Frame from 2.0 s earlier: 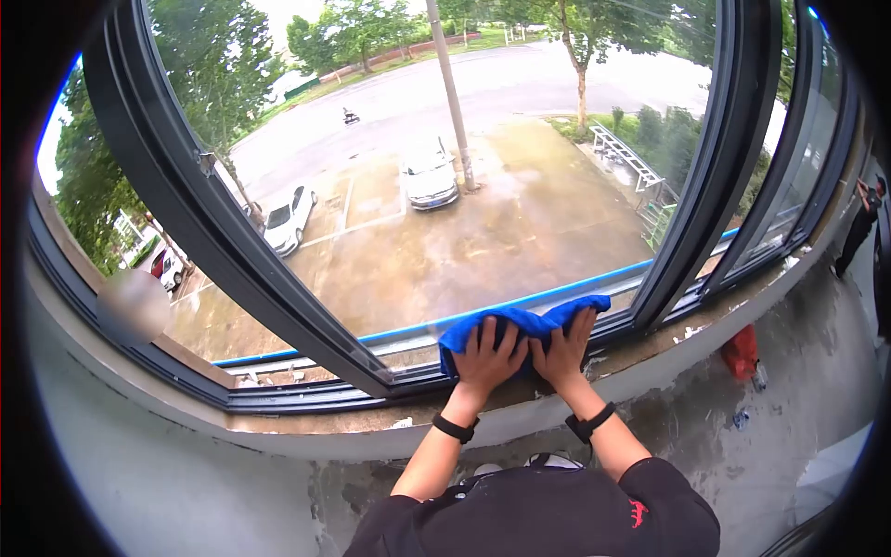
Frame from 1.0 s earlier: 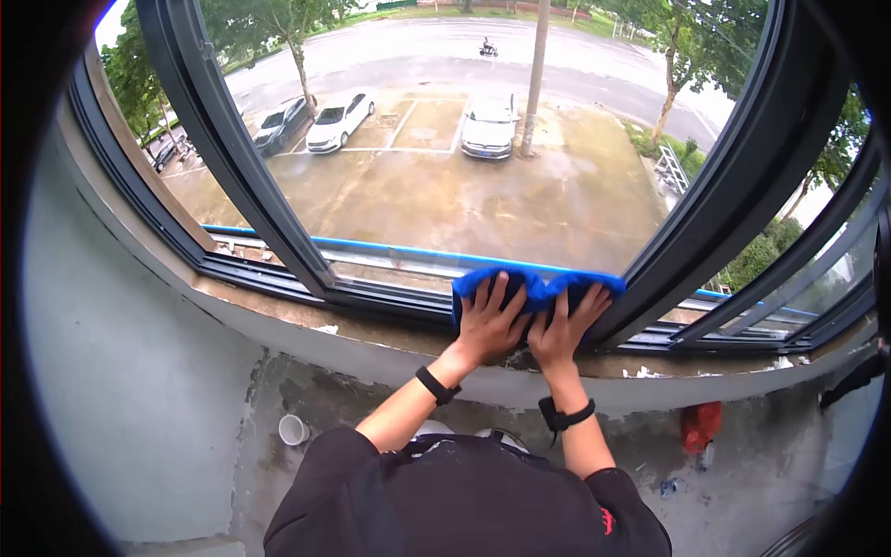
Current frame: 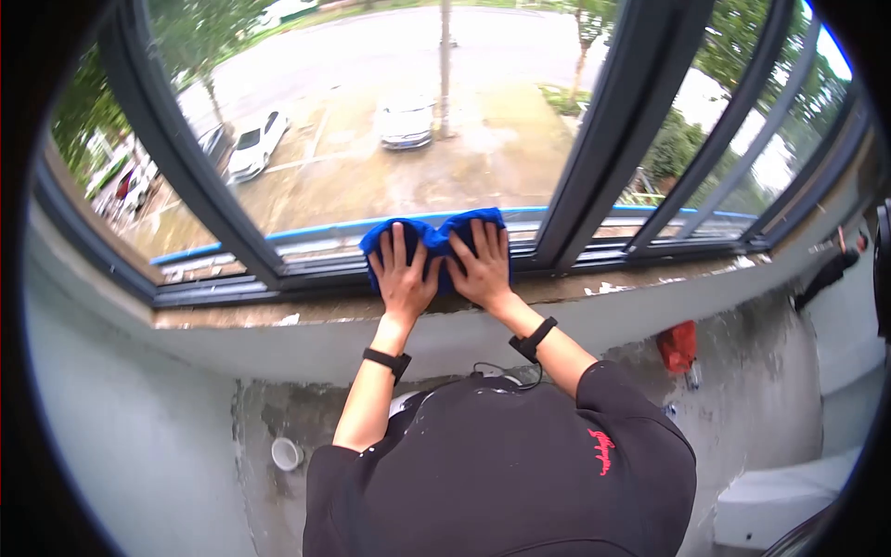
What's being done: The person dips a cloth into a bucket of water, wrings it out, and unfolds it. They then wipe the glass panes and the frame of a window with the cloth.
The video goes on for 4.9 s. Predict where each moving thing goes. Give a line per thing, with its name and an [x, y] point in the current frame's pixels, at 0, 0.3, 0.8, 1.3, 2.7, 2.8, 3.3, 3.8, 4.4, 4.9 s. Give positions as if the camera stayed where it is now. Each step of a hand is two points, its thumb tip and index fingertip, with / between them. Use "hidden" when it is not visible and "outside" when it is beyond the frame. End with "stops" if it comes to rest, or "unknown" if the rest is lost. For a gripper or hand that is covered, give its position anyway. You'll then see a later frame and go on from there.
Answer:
blue cloth: [434, 248] [506, 146] [460, 204] [252, 179] [485, 191] [495, 168] [442, 201] [262, 139] [451, 198] [459, 137]
left hand: [438, 257]/[425, 234] [512, 167]/[508, 129] [452, 220]/[469, 186] [254, 187]/[237, 163] [483, 202]/[482, 174] [489, 181]/[492, 151] [438, 212]/[427, 183] [265, 155]/[226, 131] [446, 208]/[441, 185] [452, 153]/[462, 124]
right hand: [452, 256]/[451, 229] [526, 161]/[567, 126] [481, 220]/[516, 188] [270, 181]/[255, 138] [498, 194]/[528, 169] [507, 171]/[538, 145] [459, 207]/[494, 179] [283, 143]/[289, 97] [462, 202]/[489, 172] [476, 140]/[525, 105]

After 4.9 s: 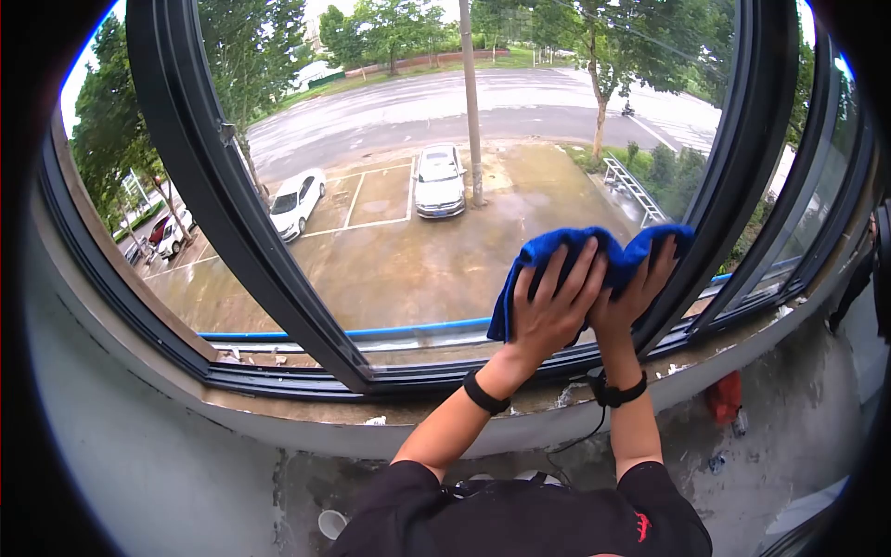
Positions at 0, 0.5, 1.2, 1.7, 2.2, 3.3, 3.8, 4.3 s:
blue cloth: [592, 272] [397, 338] [529, 320] [609, 145] [325, 247] [589, 283] [589, 278] [592, 237]
sliding window sash with metal latch: [466, 146] [466, 146] [466, 146] [466, 146] [470, 155] [423, 184] stops
left hand: [585, 288]/[598, 261] [392, 347]/[383, 335] [525, 331]/[521, 319] [600, 143]/[621, 96] [291, 270]/[252, 249] [583, 295]/[572, 272] [584, 283]/[571, 256] [584, 238]/[561, 198]
right hand: [605, 273]/[648, 239] [400, 349]/[403, 321] [539, 329]/[547, 302] [616, 141]/[680, 79] [294, 273]/[286, 208] [599, 291]/[618, 249] [603, 289]/[619, 247] [610, 238]/[628, 194]

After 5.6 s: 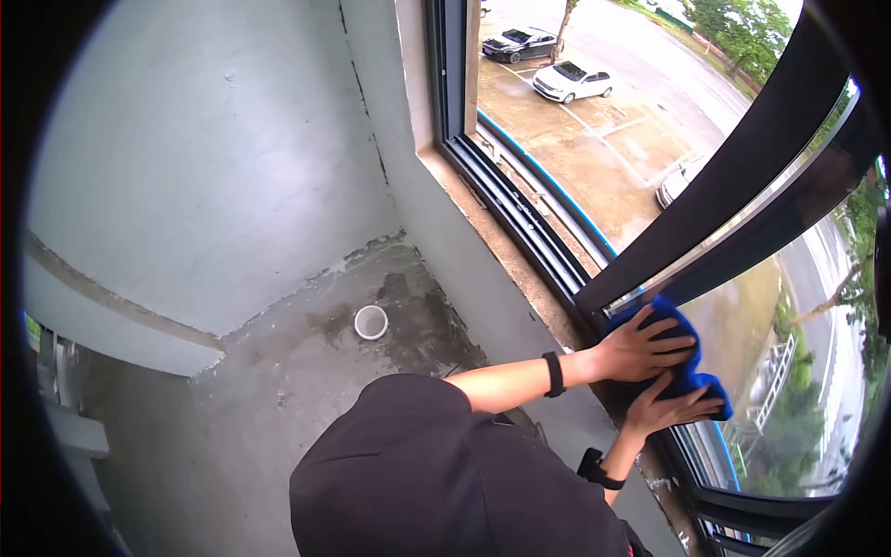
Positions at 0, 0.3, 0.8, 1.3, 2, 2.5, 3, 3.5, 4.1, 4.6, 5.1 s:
blue cloth: [675, 359] [753, 356] [766, 423] [758, 464] [739, 358] [712, 354] [750, 442] [780, 428] [674, 334] [631, 275] [577, 243]
sliding window sash with metal latch: [794, 334] [794, 334] [794, 334] [794, 334] [794, 334] [794, 334] [794, 334] [794, 334] [817, 278] [793, 212] [795, 137]
left hand: [666, 368]/[688, 357] [748, 371]/[774, 359] [760, 431]/[780, 417] [745, 469]/[766, 456] [711, 361]/[720, 330] [697, 363]/[713, 338] [739, 460]/[758, 450] [766, 427]/[791, 405] [654, 344]/[665, 291] [622, 276]/[614, 222] [567, 289]/[559, 251]
right hand: [677, 373]/[717, 384] [768, 389]/[803, 396] [780, 447]/[808, 443] [763, 483]/[783, 485] [730, 372]/[750, 349] [716, 373]/[741, 357] [743, 454]/[771, 469] [777, 437]/[804, 435] [670, 367]/[685, 341] [626, 302]/[637, 270] [588, 307]/[619, 293]

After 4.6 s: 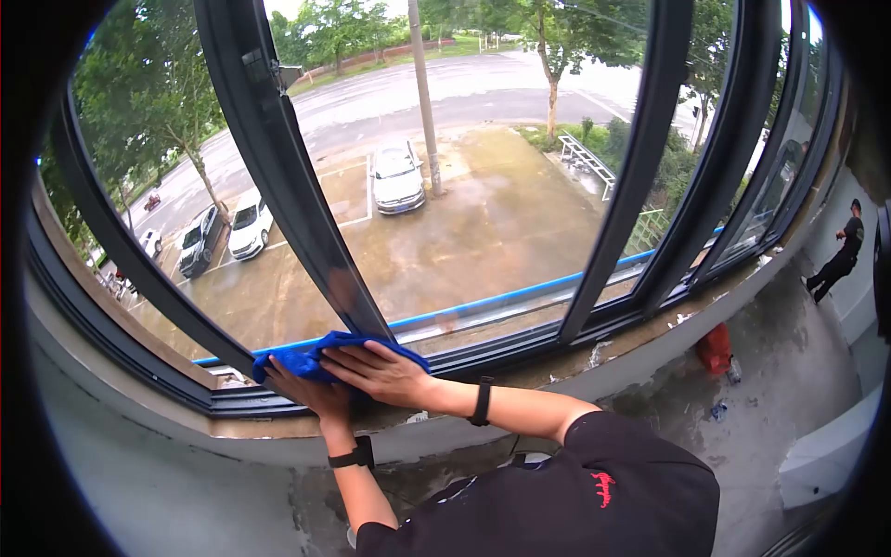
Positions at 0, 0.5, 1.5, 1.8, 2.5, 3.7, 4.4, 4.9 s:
blue cloth: [334, 362] [273, 410] [645, 209] [677, 195] [666, 198] [569, 263] [518, 293] [503, 299]
sliding window sash with metal latch: [348, 160] [241, 157] hidden hidden [183, 215] stops
left hand: [335, 367]/[283, 358] [331, 414]/[295, 408] [581, 221]/[546, 199] [653, 190]/[648, 164] [661, 197]/[655, 167] [563, 293]/[546, 254] [487, 310]/[488, 293] [471, 308]/[471, 292]
right hand: [357, 376]/[327, 359] [307, 443]/[291, 426] [728, 274]/[746, 251] [693, 215]/[700, 196] [678, 215]/[683, 200] [605, 272]/[617, 256] [555, 282]/[584, 257] [550, 289]/[568, 276]

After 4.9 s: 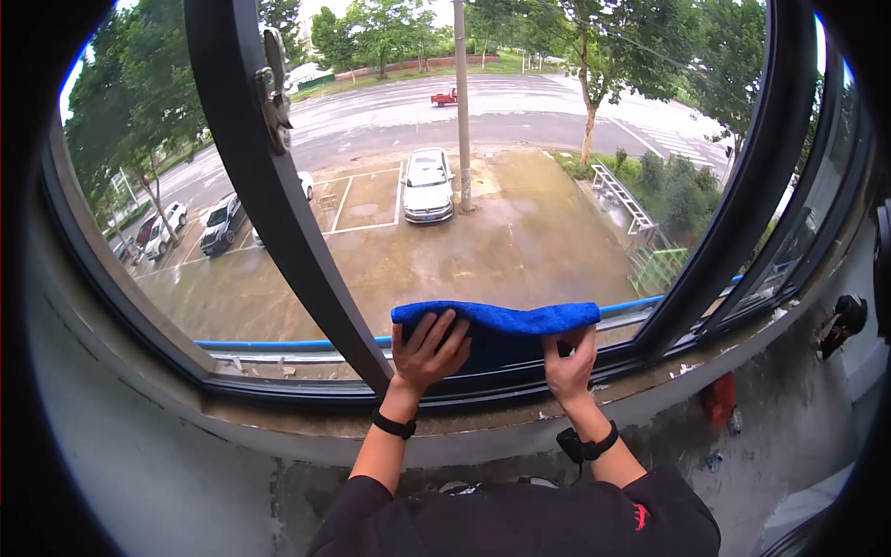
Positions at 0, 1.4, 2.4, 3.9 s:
blue cloth: [496, 333] [557, 166] [522, 244] [546, 182]
left hand: [463, 337]/[465, 321] [565, 162]/[479, 89] [527, 237]/[469, 194] [507, 210]/[472, 155]
right hand: [546, 329]/[567, 318] [548, 188]/[587, 129] [534, 254]/[559, 215] [546, 199]/[571, 146]

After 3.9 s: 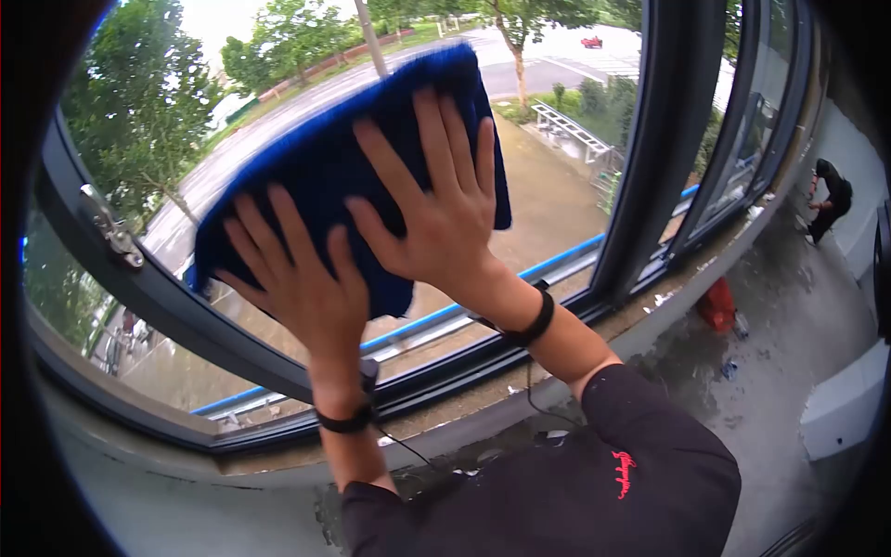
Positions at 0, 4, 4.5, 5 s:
blue cloth: [362, 188] hidden [497, 277] [416, 379]

